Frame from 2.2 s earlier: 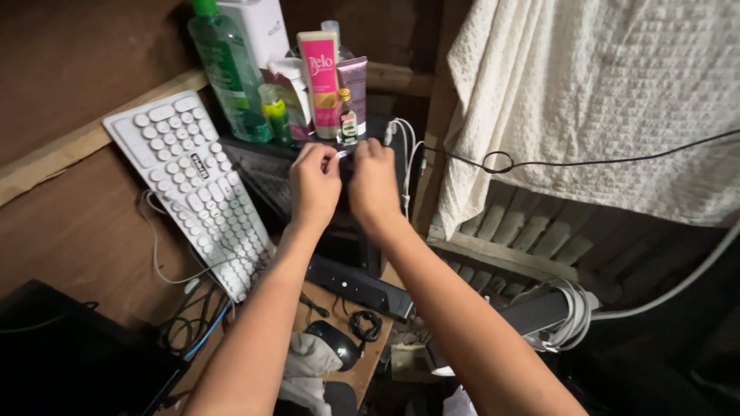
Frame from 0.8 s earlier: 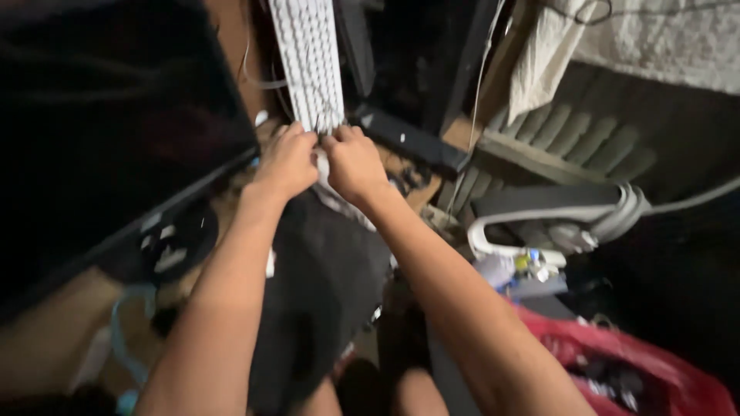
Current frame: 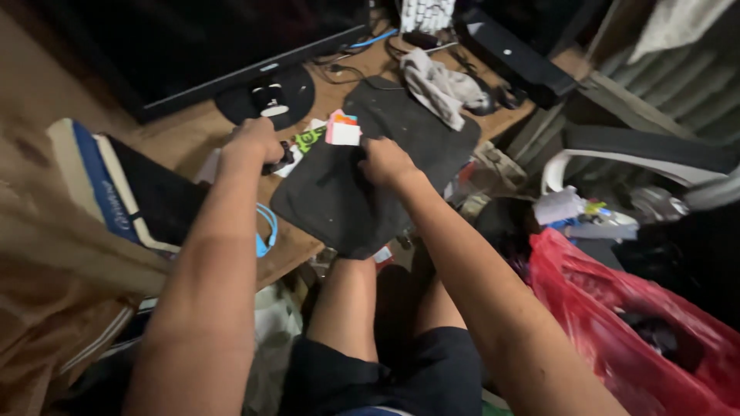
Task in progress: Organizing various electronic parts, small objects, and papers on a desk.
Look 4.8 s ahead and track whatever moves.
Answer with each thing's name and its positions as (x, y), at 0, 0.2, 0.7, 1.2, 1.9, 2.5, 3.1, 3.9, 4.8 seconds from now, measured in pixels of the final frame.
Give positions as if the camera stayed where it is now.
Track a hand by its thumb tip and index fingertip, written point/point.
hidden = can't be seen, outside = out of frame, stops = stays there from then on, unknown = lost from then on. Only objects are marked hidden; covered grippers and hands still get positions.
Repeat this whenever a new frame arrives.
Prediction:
small pale pink bottle: (209, 166) (209, 166) (209, 166) (209, 166) (209, 166) (209, 166) (209, 166) hidden (387, 61)
black plug-in charger: (283, 155) (283, 148) hidden hidden (258, 155) (306, 146) (360, 137) stops
left hand: (274, 156)/(265, 142) (272, 169)/(268, 149) (287, 151)/(281, 143) (262, 142)/(250, 134) (339, 128)/(337, 110) (337, 128)/(328, 112) (374, 137)/(355, 117) (255, 151)/(245, 138) (382, 89)/(381, 77)
right hand: (363, 169)/(364, 156) (355, 167)/(360, 146) (356, 170)/(363, 149) (361, 172)/(369, 152) (381, 125)/(384, 139) (371, 135)/(380, 138) (383, 127)/(392, 127) (375, 128)/(390, 125) (382, 89)/(382, 78)

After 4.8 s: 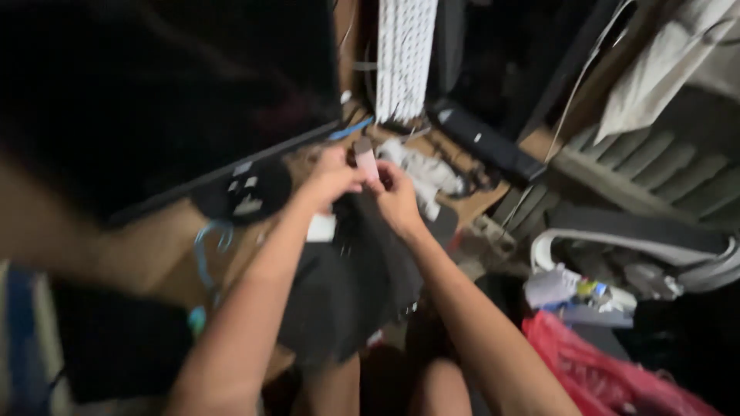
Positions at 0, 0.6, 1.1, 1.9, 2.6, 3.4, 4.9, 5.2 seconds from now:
small pale pink bottle: (367, 163) (516, 20) outside outside outside outside hidden hidden
left hand: (367, 175)/(365, 162) (475, 81)/(466, 73) outside outside outside outside (397, 133)/(401, 130) (319, 211)/(320, 200)
right hand: (366, 175)/(366, 165) (472, 85)/(486, 75) (591, 4)/outside outside outside outside (394, 160)/(400, 133) (350, 230)/(345, 218)

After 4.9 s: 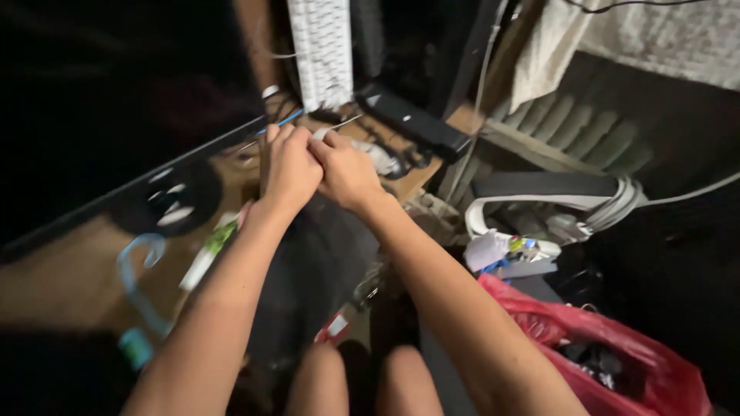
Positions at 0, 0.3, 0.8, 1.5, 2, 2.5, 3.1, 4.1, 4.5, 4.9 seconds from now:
blue and green tube with blue lanyard: (136, 349) (136, 349) (136, 349) (194, 277) (253, 253) (240, 212) (262, 232) (269, 242) (241, 202) (263, 231)
left hand: (308, 146)/(311, 142) (247, 227)/(247, 216) (190, 300)/(182, 289) (177, 260)/(167, 263) (252, 238)/(256, 227) (211, 194)/(219, 190) (248, 221)/(247, 215) (253, 233)/(248, 226) (233, 196)/(224, 194) (239, 216)/(235, 210)
right hand: (307, 170)/(309, 145) (279, 239)/(273, 229) (228, 287)/(216, 277) (185, 285)/(180, 290) (239, 224)/(243, 227) (270, 214)/(264, 217) (265, 192)/(269, 199) (270, 184)/(268, 183) (252, 217)/(253, 224) (249, 192)/(252, 194)

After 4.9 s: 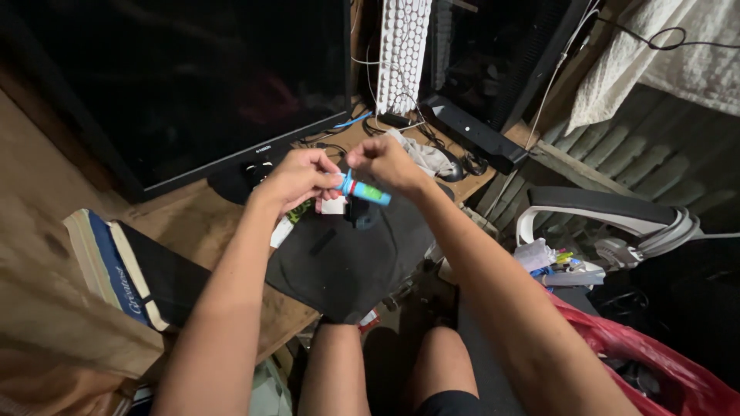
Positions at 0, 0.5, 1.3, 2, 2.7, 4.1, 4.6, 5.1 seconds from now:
blue and green tube with blue lanyard: (363, 191) (346, 161) (372, 158) (348, 207) (339, 212) (341, 215) (341, 212) (337, 194)
left hand: (337, 179)/(334, 174) (335, 160)/(327, 157) (346, 157)/(346, 149) (340, 185)/(341, 183) (330, 192)/(335, 186) (335, 190)/(332, 186) (336, 198)/(332, 191) (337, 203)/(335, 196)
right hand: (348, 160)/(349, 163) (338, 194)/(335, 195) (350, 177)/(347, 177) (349, 178)/(355, 169) (333, 192)/(336, 190) (339, 192)/(341, 186) (341, 200)/(340, 199) (340, 198)/(340, 196)

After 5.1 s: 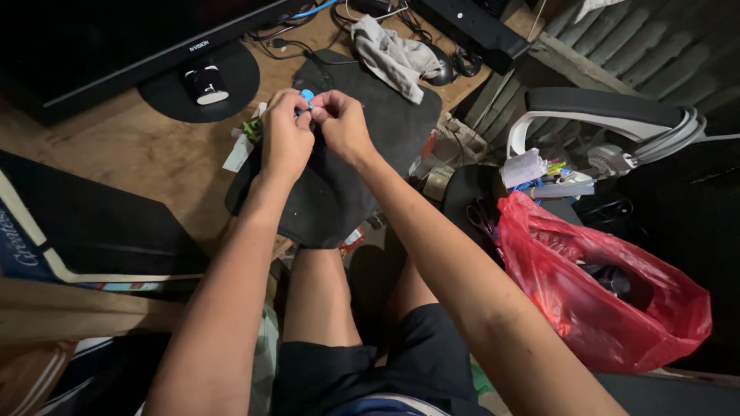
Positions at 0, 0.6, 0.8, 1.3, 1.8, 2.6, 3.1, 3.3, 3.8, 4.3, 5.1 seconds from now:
blue and green tube with blue lanyard: (308, 104) (316, 103) (314, 103) (311, 119) (304, 118) (384, 55) outside outside outside outside outside
left hand: (309, 116)/(305, 107) (309, 114)/(303, 114) (311, 116)/(308, 115) (305, 141)/(303, 131) (313, 141)/(298, 107) (386, 76)/(376, 70) outside outside outside outside outside
right hand: (312, 109)/(312, 107) (311, 96)/(324, 92) (313, 99)/(319, 99) (298, 128)/(300, 108) (295, 132)/(296, 105) (399, 83)/(401, 46) outside outside outside outside outside

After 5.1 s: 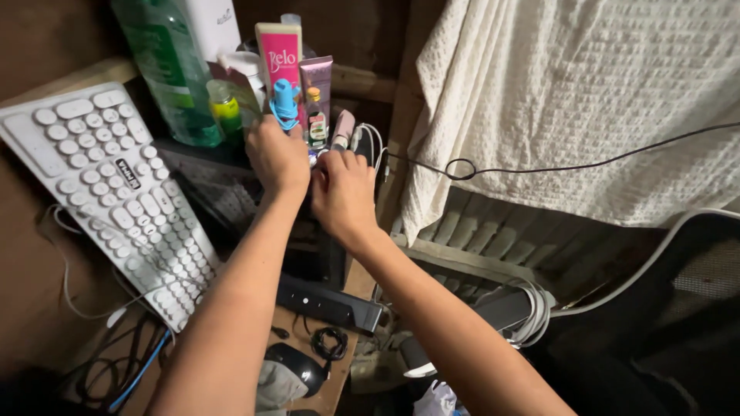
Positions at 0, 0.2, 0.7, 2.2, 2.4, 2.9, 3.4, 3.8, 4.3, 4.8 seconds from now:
left hand: (297, 126)/(283, 126) (296, 129)/(281, 131) (291, 148)/(268, 137) outside outside outside outside outside outside outside
right hand: (316, 175)/(320, 165) (314, 176)/(318, 164) (313, 184)/(317, 168) outside outside outside outside/(228, 409) outside/(231, 415) outside outside

